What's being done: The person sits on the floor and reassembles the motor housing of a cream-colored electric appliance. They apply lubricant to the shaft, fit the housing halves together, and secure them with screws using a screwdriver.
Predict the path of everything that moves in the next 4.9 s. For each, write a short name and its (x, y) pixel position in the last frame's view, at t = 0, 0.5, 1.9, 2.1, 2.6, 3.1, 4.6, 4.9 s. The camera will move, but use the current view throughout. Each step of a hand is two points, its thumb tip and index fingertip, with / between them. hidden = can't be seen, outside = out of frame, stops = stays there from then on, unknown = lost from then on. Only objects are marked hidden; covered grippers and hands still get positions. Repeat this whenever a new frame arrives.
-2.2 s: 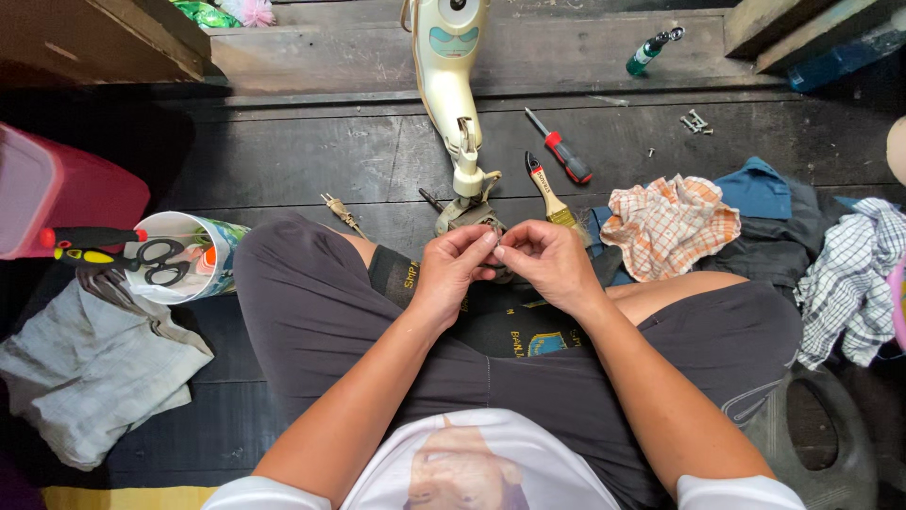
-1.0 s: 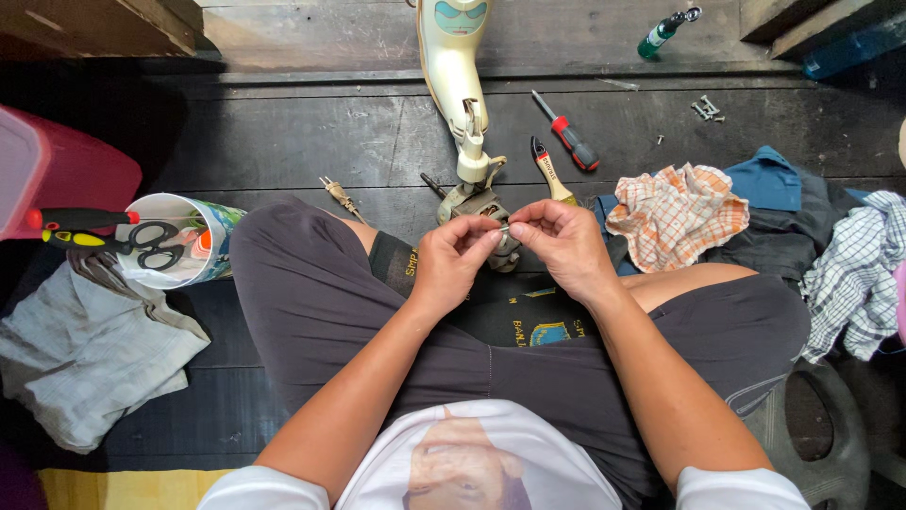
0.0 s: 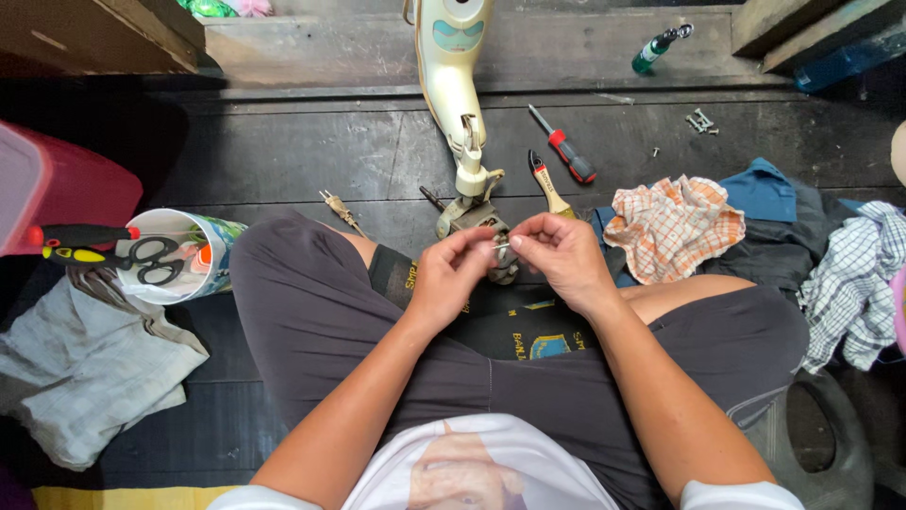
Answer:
long silver bolt: (501, 245) (497, 249) (449, 205) (448, 210) (441, 205) (497, 229) (508, 228) (509, 228)
left hand: (490, 253)/(493, 237) (495, 257)/(492, 239) (440, 210)/(448, 209) (435, 211)/(444, 209) (429, 210)/(445, 209) (485, 235)/(499, 242) (472, 245)/(456, 220) (473, 241)/(461, 220)
right hand: (514, 240)/(513, 239) (514, 243)/(512, 240) (576, 157)/(585, 152) (597, 166)/(607, 164) (595, 145)/(606, 139) (496, 234)/(491, 227) (517, 231)/(517, 228) (517, 230)/(515, 226)

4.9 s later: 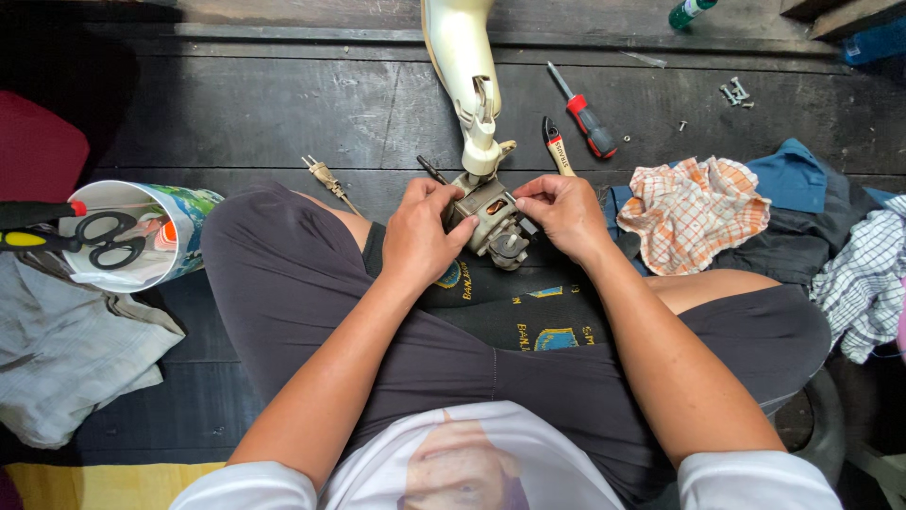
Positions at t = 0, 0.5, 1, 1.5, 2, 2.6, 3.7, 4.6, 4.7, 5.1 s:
cream plastic fan stand: (462, 51) (462, 51) (462, 51) (462, 51) (462, 51) (462, 51) (494, 28) (382, 44) (382, 44) (367, 46)
grey metal fan motor: (491, 221) (488, 221) (493, 216) (489, 218) (484, 223) (484, 223) (473, 233) (466, 229) stops
long silver bolt: (511, 200) (498, 183) hidden hidden hidden hidden hidden hidden hidden hidden
left hand: (473, 220)/(459, 194) (471, 219)/(460, 194) (470, 215)/(457, 190) (459, 204)/(450, 187) (464, 162)/(462, 155) (452, 147)/(450, 139) (518, 64)/(497, 84) (417, 82)/(420, 97) (417, 87)/(411, 92) (427, 134)/(358, 73)
right hand: (519, 203)/(517, 198) (505, 196)/(500, 179) (637, 135)/(642, 125) (631, 125)/(634, 122) (499, 165)/(495, 162) (493, 176)/(488, 173) (491, 184)/(487, 186) (480, 182)/(481, 180) stops

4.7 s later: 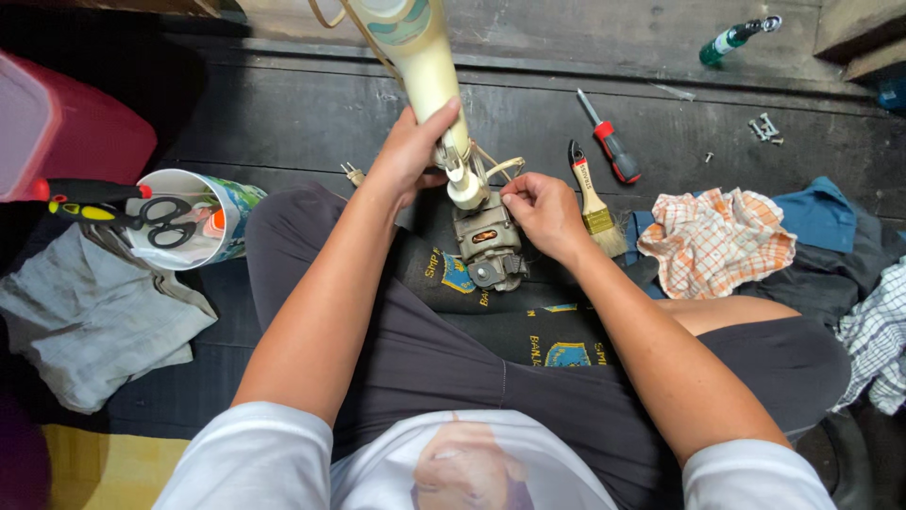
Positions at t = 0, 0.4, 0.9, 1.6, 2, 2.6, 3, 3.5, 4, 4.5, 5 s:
cream plastic fan stand: (423, 62) (409, 63) (372, 64) (351, 81) (351, 81) (351, 81) (351, 81) (351, 81) (351, 81) (351, 81) (335, 102)
grey metal fan motor: (487, 242) (486, 241) (487, 240) (492, 247) (496, 243) (496, 242) (488, 241) (495, 238) (487, 238) (496, 229) (506, 227)
red and black screwdriver: (609, 137) (609, 137) (609, 137) (609, 137) (609, 137) (609, 137) (609, 137) (609, 137) (609, 137) (610, 126) (584, 206)
left hand: (453, 103)/(446, 108) (458, 148)/(399, 87) (437, 167)/(386, 105) (485, 188)/(483, 185) (504, 179)/(503, 164) (490, 185)/(500, 164) (492, 190)/(505, 163) (483, 195)/(503, 172) (471, 204)/(497, 178) (473, 205)/(496, 176) (483, 228)/(500, 183)
right hand: (506, 197)/(507, 195) (506, 195)/(505, 192) (500, 192)/(501, 188) (498, 192)/(496, 189) (506, 183)/(505, 176) (508, 203)/(508, 193) (498, 225)/(504, 211) (501, 226)/(507, 216) (498, 231)/(503, 219) (612, 158)/(632, 135) (589, 244)/(593, 238)

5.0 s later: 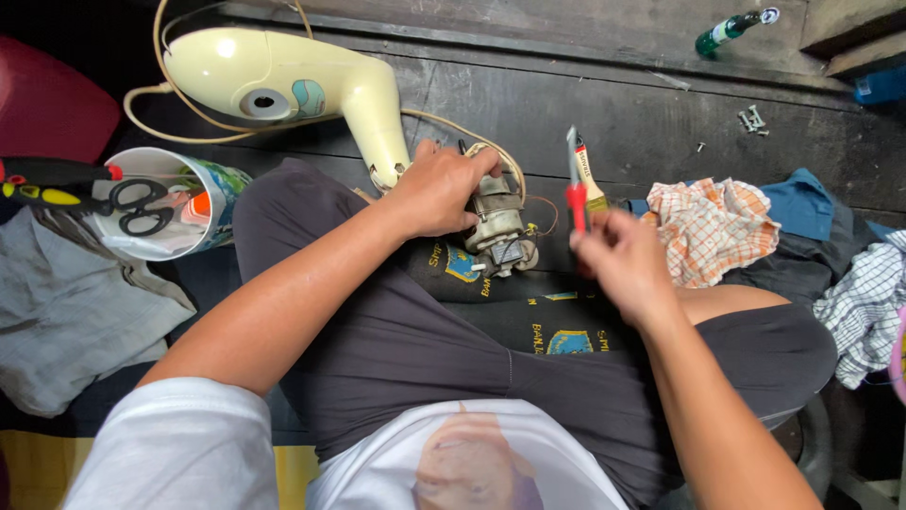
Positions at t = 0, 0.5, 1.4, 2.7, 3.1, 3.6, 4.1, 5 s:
grey metal fan motor: (497, 221) (515, 208) (514, 209) (528, 179) stops
red and black screwdriver: (578, 203) (526, 285) (515, 275) (536, 243) stops
left hand: (474, 221)/(493, 175) (486, 209)/(495, 181) (487, 214)/(485, 178) (503, 186)/(495, 145) stops
right hand: (580, 241)/(582, 235) (535, 321)/(540, 306) (521, 308)/(531, 295) (557, 270)/(554, 265) (574, 274)/(555, 278) (569, 272)/(551, 278) (562, 277)/(554, 276) (553, 281)/(548, 272)

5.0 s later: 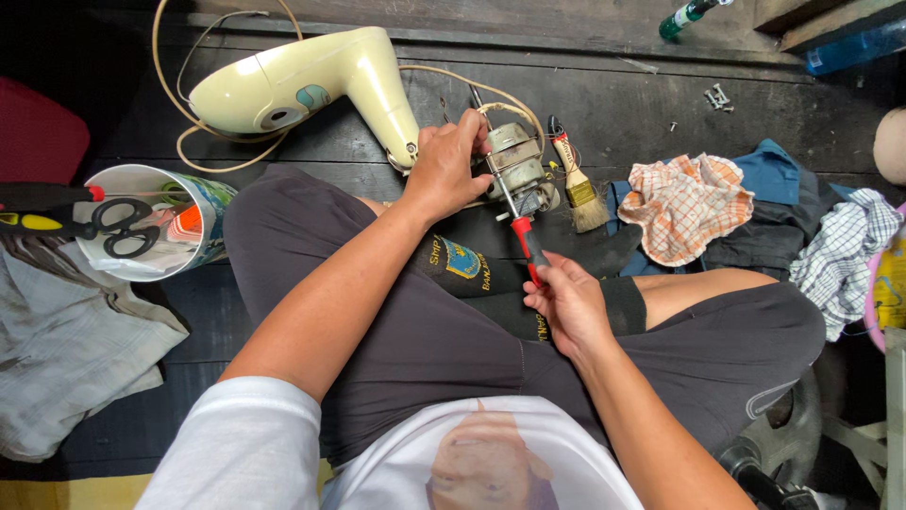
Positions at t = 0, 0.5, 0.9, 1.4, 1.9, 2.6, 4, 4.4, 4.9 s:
left hand: (489, 179)/(481, 138) (488, 180)/(481, 140) (469, 164)/(475, 133) (455, 157)/(467, 127) (455, 155)/(465, 129) (457, 153)/(464, 128) (467, 174)/(469, 148) (478, 182)/(475, 153) (480, 175)/(475, 152)
right hand: (544, 264)/(537, 257) (555, 258)/(545, 260) (551, 260)/(542, 260) (540, 260)/(533, 261) (530, 265)/(531, 259) (518, 270)/(522, 262) (519, 259)/(521, 259) (519, 260)/(527, 253) (530, 252)/(528, 247)

